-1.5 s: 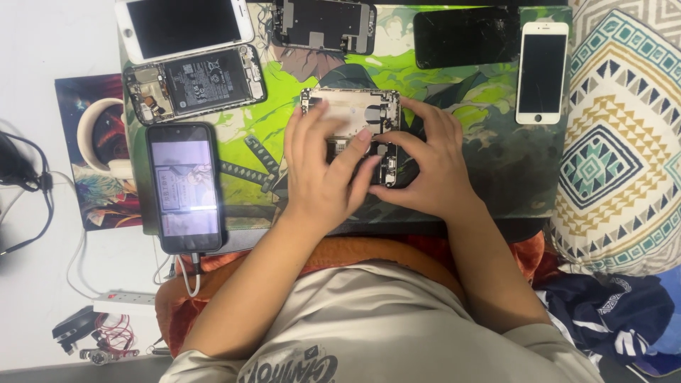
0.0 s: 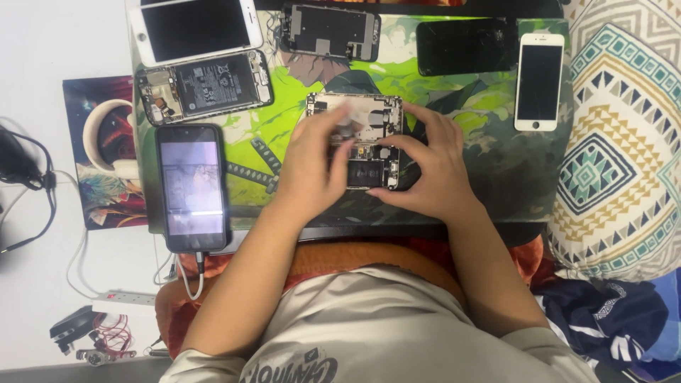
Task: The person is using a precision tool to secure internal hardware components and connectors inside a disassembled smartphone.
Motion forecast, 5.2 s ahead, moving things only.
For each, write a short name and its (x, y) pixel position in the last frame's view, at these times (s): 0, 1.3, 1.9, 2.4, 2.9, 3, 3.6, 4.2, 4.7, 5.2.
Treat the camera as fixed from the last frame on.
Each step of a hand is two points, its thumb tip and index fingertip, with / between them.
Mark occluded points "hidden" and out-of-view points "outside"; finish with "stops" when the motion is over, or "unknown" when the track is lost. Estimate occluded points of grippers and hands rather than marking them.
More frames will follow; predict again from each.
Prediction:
gray precision screwdriver: (347, 128) (341, 112) (334, 112) stops
left hand: (349, 143)/(346, 109) (343, 122)/(318, 91) (335, 124)/(304, 92) stops
right hand: (368, 194)/(380, 143) (367, 193)/(380, 143) (375, 154)/(386, 132) (365, 129)/(373, 129) stops

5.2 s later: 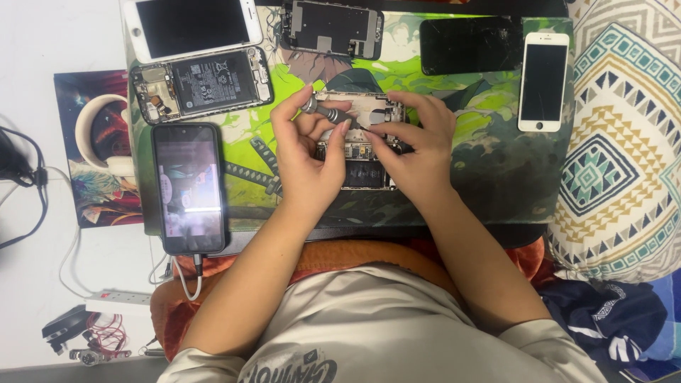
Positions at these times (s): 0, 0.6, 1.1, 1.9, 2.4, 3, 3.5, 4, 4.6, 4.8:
gray precision screwdriver: (333, 114) (333, 114) (335, 114) (335, 116) (333, 116) (383, 151) (385, 146) (384, 141) (391, 149) (391, 149)
left hand: (341, 126)/(309, 92) (342, 125)/(309, 91) (343, 127)/(311, 92) (342, 126)/(310, 94) (342, 126)/(308, 94) (389, 169)/(379, 130) (390, 163)/(377, 131) (386, 156)/(376, 126) (396, 166)/(387, 134) (396, 166)/(389, 135)
right hand: (368, 128)/(373, 131) (366, 129)/(371, 132) (367, 128)/(372, 131) (367, 129)/(372, 132) (365, 133)/(373, 129) (378, 197)/(391, 139) (379, 194)/(393, 141) stops

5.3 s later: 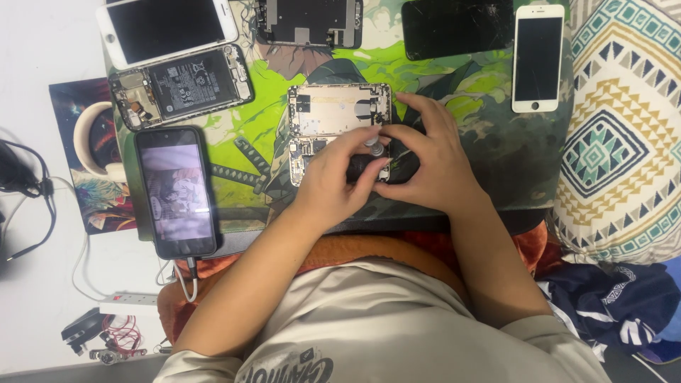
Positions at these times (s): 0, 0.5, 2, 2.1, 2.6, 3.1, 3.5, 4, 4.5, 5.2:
gray precision screwdriver: (376, 147) (374, 144) (378, 147) (378, 146) (357, 139) stops
left hand: (381, 160)/(375, 129) (380, 159)/(372, 128) (388, 157)/(384, 125) (386, 157)/(382, 124) (372, 152)/(344, 117) stops
right hand: (371, 185)/(379, 132) (370, 185)/(378, 133) (373, 182)/(381, 133) (374, 181)/(382, 132) (375, 158)/(384, 155) stops

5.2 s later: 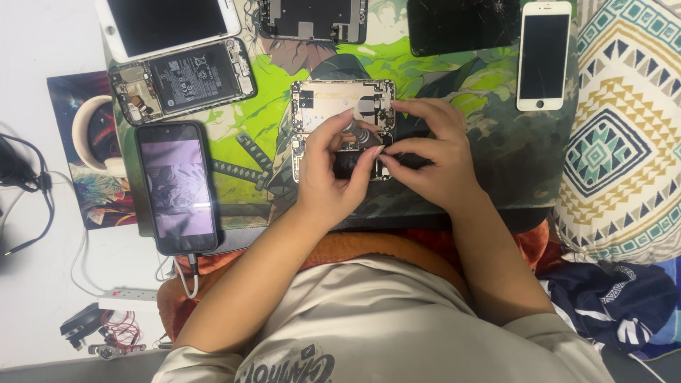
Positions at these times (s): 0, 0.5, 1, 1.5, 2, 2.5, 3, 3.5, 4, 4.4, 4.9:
gray precision screwdriver: (361, 135) (375, 140) (379, 140) (381, 141) (382, 141) (382, 143) (383, 142) (392, 155) (387, 150) stops
left hand: (373, 148)/(349, 114) (383, 155)/(368, 118) (389, 156)/(376, 119) (389, 156)/(378, 123) (391, 156)/(382, 123) (393, 156)/(386, 125) (392, 156)/(385, 124) (394, 164)/(400, 139) (395, 161)/(397, 134) stops
right hand: (378, 152)/(386, 153) (372, 181)/(382, 128) (374, 183)/(381, 128) (375, 181)/(383, 130) (375, 181)/(385, 130) (376, 181)/(385, 131) (376, 180)/(385, 130) (379, 176)/(380, 130) stops

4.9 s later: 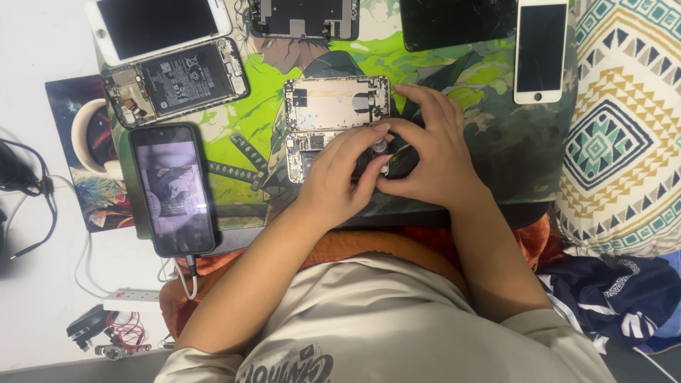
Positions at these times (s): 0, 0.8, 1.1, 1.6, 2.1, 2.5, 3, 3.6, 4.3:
gray precision screwdriver: (380, 146) (387, 151) (396, 156) (393, 158) (395, 167) (397, 154) hidden hidden (396, 164)
left hand: (390, 156)/(388, 126) (389, 159)/(397, 132) (392, 163)/(411, 145) (398, 174)/(419, 155) (407, 171)/(426, 162) (398, 174)/(416, 155) (372, 191)/(412, 156) (391, 163)/(405, 145) (407, 173)/(433, 163)
right hand: (375, 173)/(377, 128) (373, 173)/(372, 125) (367, 171)/(377, 127) (362, 177)/(375, 126) (366, 171)/(381, 120) (367, 166)/(380, 119) (373, 173)/(379, 119) (368, 175)/(379, 121) (365, 163)/(383, 117)

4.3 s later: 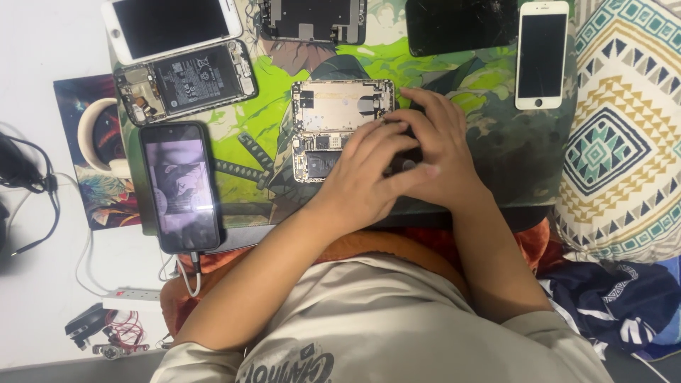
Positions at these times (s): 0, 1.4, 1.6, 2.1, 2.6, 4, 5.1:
gray precision screwdriver: (402, 164) (350, 124) (339, 115) (321, 105) (324, 93) (309, 95) (309, 95)
left hand: (412, 173)/(438, 163) (368, 139)/(330, 100) (355, 129)/(312, 90) (329, 115)/(288, 81) (332, 102)/(297, 74) (317, 104)/(276, 80) (320, 103)/(280, 79)
right hand: (371, 163)/(390, 118) (372, 181)/(389, 107) (371, 182)/(388, 108) (370, 184)/(383, 114) (372, 183)/(383, 128) (355, 119)/(364, 118) (359, 115)/(363, 117)

